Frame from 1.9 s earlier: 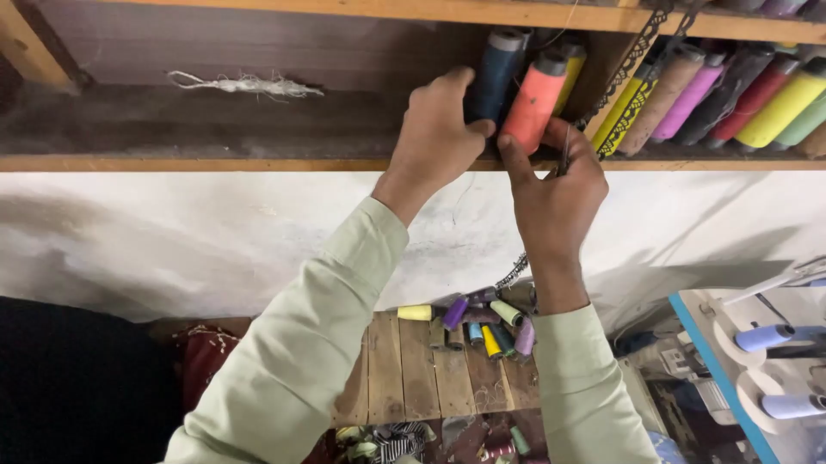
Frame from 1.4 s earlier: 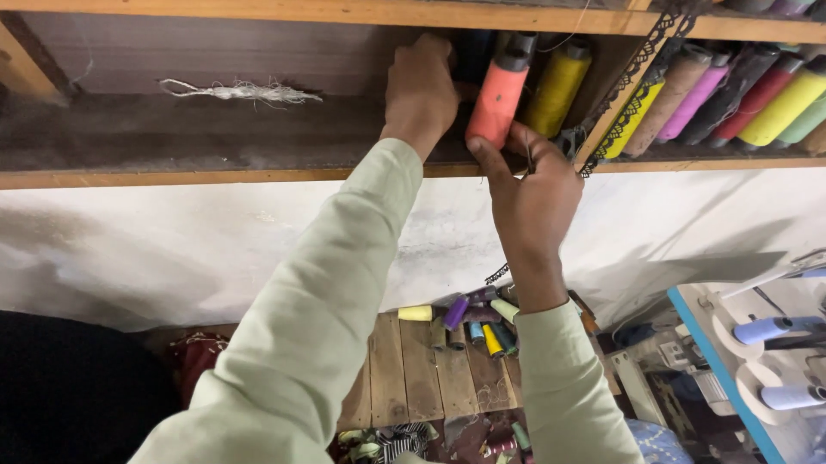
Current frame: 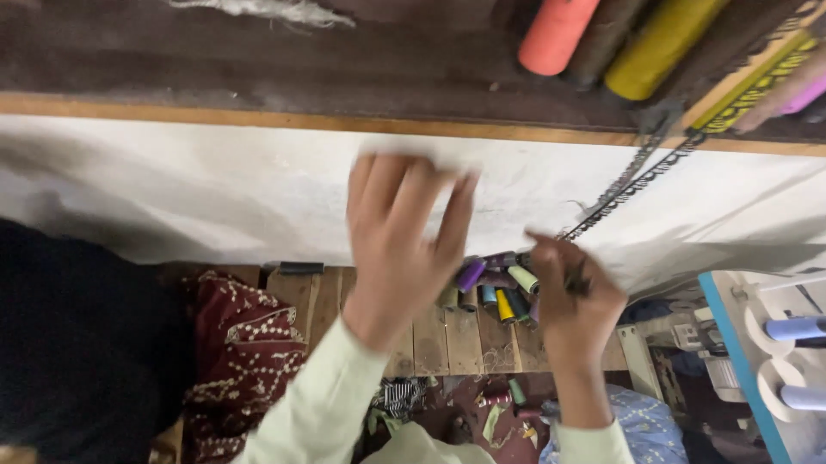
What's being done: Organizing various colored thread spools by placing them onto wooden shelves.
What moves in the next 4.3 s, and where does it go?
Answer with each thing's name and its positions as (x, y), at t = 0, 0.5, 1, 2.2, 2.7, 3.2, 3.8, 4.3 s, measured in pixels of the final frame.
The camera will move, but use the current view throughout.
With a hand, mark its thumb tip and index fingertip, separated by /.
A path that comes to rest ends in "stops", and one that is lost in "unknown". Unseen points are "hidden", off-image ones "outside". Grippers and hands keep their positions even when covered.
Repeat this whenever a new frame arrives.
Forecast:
pale yellow thread spool: (434, 277) (434, 277) (434, 277) (414, 323) (408, 336) (484, 191) (564, 50) (567, 59)
purple thread spool: (471, 275) (471, 275) (471, 275) (444, 311) (435, 327) (546, 187) (617, 65) (616, 64)
green thread snips: (576, 280) (486, 357) hidden (466, 326) (476, 357) (593, 268) (652, 141) (643, 164)
left hand: (475, 170)/(461, 186) (429, 368)/(427, 369) (420, 335)/(418, 338) (421, 325)/(411, 317) (425, 349)/(416, 307) (505, 238)/(491, 157) (586, 95)/(553, 43) (567, 129)/(543, 45)
right hand: (547, 245)/(531, 240) (461, 352)/(462, 354) (469, 318)/(467, 328) (453, 323)/(451, 320) (435, 358)/(432, 338) (522, 248)/(526, 220) (585, 115)/(631, 95) (585, 117)/(649, 103)

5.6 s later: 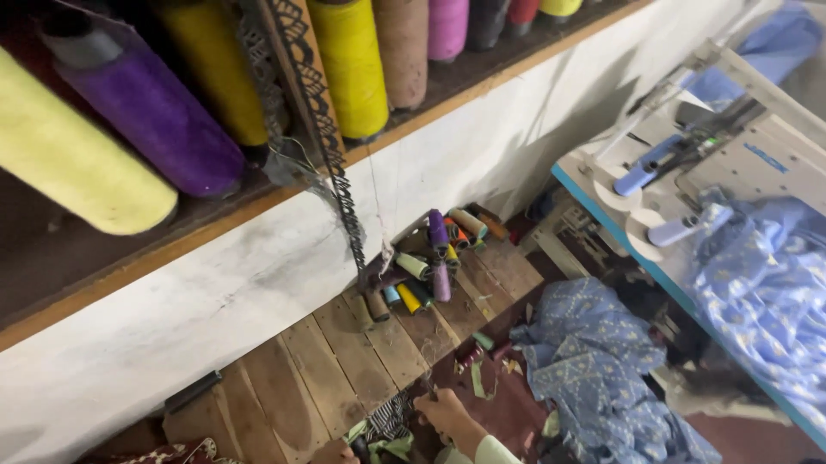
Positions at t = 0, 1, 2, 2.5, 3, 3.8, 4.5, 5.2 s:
pale yellow thread spool: (71, 155) (71, 155) (71, 155) (71, 155) (71, 155) (71, 155) (71, 155) (81, 133)
olive green thread spool: (359, 308) hidden hidden hidden (196, 414) outside outside outside
dark brown thread spool: (377, 304) hidden hidden hidden (236, 358) outside hidden hidden
mauve thread spool: (441, 280) (441, 280) hidden hidden hidden outside outside outside
green thread snips: hidden hidden hidden hidden hidden (33, 289) (81, 280) (124, 273)
left hand: (359, 435)/(344, 433) (360, 312)/(362, 316) (322, 341)/(318, 329) unknown
right hand: (415, 397)/(427, 407) (369, 310)/(373, 305) unknown

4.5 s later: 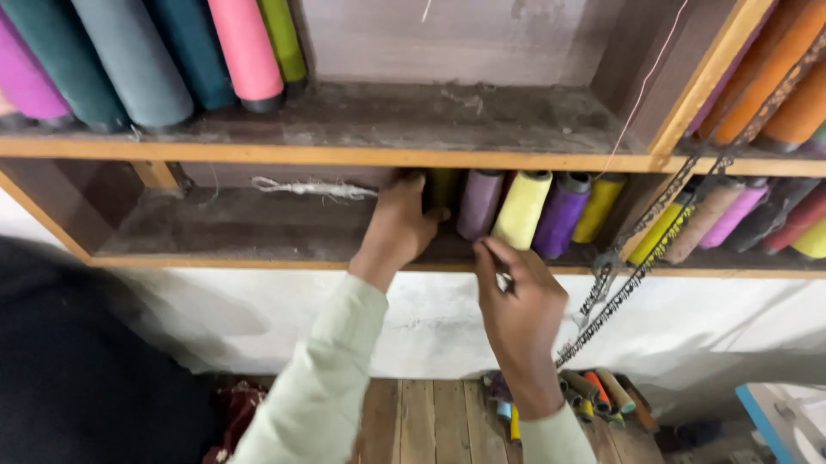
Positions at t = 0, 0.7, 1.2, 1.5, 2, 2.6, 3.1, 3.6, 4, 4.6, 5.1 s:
green thread snips: (530, 270) (541, 276) (672, 276) (749, 276) outside outside outside outside outside outside hidden
lemon yellow thread spool: (813, 238) (813, 238) (813, 238) (813, 238) (813, 238) (825, 230) outside outside outside stops
left hand: (448, 209)/(429, 184) (473, 229)/(439, 184) (474, 241)/(436, 193) (467, 245)/(464, 227) outside outside outside outside outside (752, 283)/(743, 230) (746, 285)/(746, 285)
right hand: (476, 240)/(483, 238) (504, 247)/(518, 260) (506, 253)/(525, 260) (539, 283)/(543, 277) outside (821, 260)/outside outside outside outside (771, 253)/outside outside

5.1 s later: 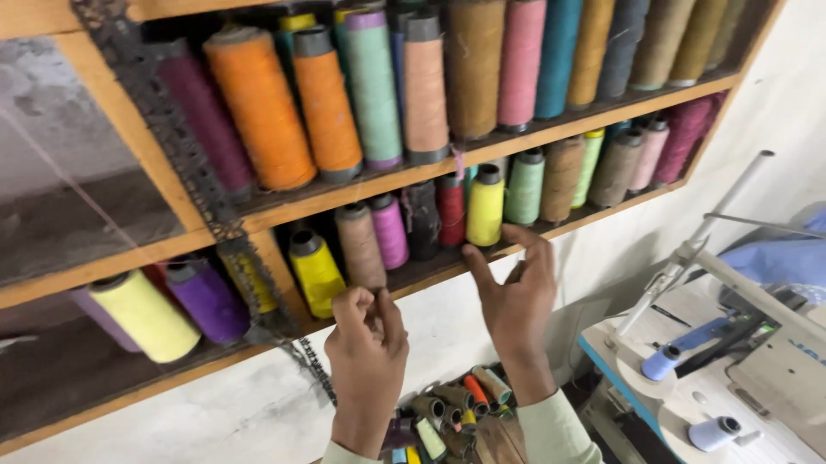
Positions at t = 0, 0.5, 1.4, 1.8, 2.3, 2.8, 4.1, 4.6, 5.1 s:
light brown thread spool: (561, 179) (561, 179) (552, 184) (556, 186) (564, 180) (566, 185) (574, 197) hidden hidden
left hand: (389, 301)/(376, 305) (549, 250)/(561, 239) (547, 232)/(551, 196) (550, 241)/(555, 206) (548, 250)/(557, 218) (529, 246)/(546, 228) (428, 236)/(399, 174) (325, 409)/(296, 370) outside
right hand: (472, 249)/(509, 231) (543, 228)/(582, 211) (548, 220)/(583, 200) (557, 223)/(584, 202) (556, 218)/(589, 200) (552, 221)/(586, 205) (452, 209)/(462, 155) (391, 341)/(391, 306) outside

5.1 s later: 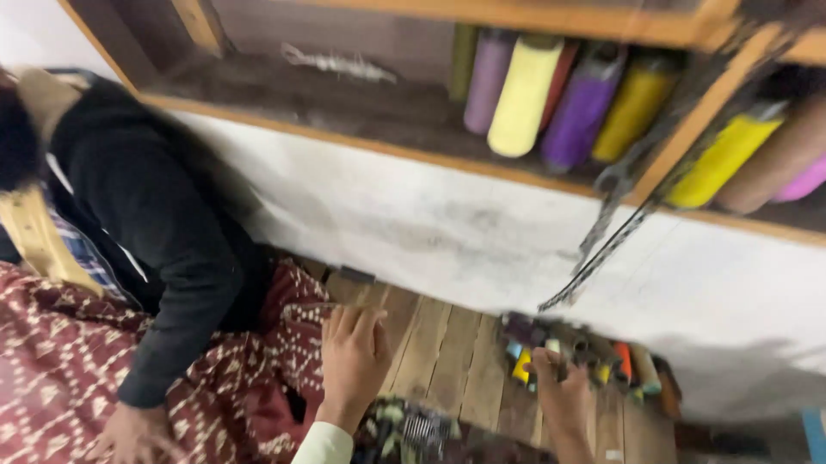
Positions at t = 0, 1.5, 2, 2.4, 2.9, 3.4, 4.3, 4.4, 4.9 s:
bright yellow thread spool: (523, 366) (524, 361) (470, 404) (469, 426) (479, 427) (439, 407) (433, 368) (434, 347) (396, 245)
dark green thread spool: hidden (535, 359) (535, 359) (531, 363) (491, 406) (454, 392) (449, 352) (447, 327) (438, 246)
left hand: (379, 324)/(387, 319) (490, 424)/(488, 428) (489, 382)/(486, 389) (493, 407)/(484, 407) (495, 404)/(492, 406) (466, 391)/(455, 391) (449, 357)/(442, 354) (442, 346)/(436, 336) (380, 245)/(377, 241)
right hand: (541, 353)/(529, 360) (508, 378)/(507, 365) (520, 412)/(511, 410) (524, 379)/(539, 377) (498, 424)/(502, 419) (488, 407)/(482, 413) (453, 376)/(455, 360) (450, 363)/(452, 348) (403, 281)/(414, 256)

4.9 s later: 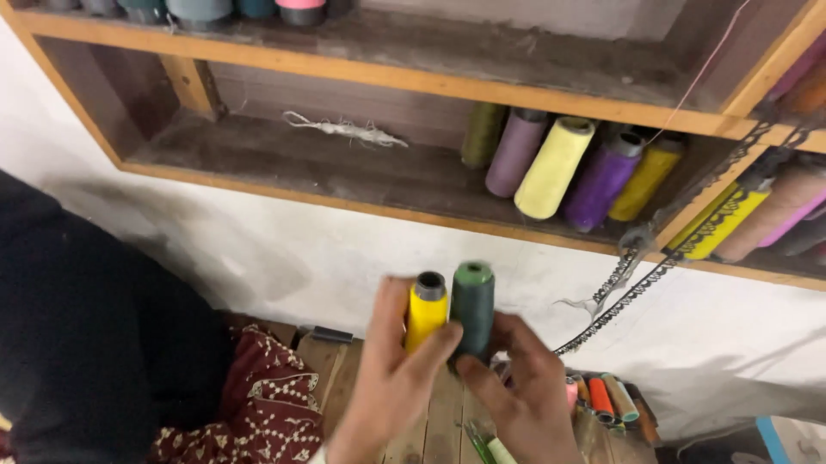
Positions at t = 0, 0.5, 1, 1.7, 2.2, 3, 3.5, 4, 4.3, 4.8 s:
bright yellow thread spool: (426, 313) (465, 151) (478, 150) stops
dark green thread spool: (472, 311) (498, 159) (515, 163) (522, 204) stops
pale green thread spool: (501, 452) (501, 452) (501, 452) (501, 452) (501, 452) (520, 463) outside outside outside (433, 399)
dark olive thread spool: (534, 439) (534, 439) (534, 439) (534, 439) (534, 439) (534, 439) (537, 441) outside outside (449, 375)
left hand: (456, 325)/(450, 320) (474, 168)/(462, 128) (463, 174)/(462, 144) (461, 394)/(470, 392) outside (521, 455)/(504, 456) outside/(500, 463) outside outside (470, 417)/(452, 379)
right hand: (466, 356)/(469, 328) (477, 194)/(514, 178) (488, 199)/(526, 183) (448, 453)/(455, 458) outside outside (548, 453)/(546, 459) outside outside (462, 417)/(449, 383)

